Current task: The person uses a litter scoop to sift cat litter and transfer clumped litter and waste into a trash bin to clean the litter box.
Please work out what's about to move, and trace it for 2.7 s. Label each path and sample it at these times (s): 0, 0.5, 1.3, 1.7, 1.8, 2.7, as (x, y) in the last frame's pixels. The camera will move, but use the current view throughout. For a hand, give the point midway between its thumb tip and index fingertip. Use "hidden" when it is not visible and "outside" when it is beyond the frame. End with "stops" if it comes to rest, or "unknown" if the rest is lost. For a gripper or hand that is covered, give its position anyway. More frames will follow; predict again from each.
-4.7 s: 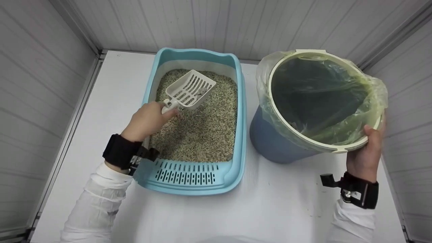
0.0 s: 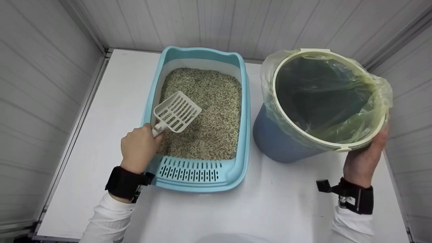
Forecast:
white slotted litter scoop: (175, 114) (170, 118) (171, 120) (171, 122) stops
left hand: (155, 134) (147, 140) (142, 132) (144, 133) (145, 133) (144, 138)
right hand: (381, 117) (324, 160) (245, 151) (238, 153) stops

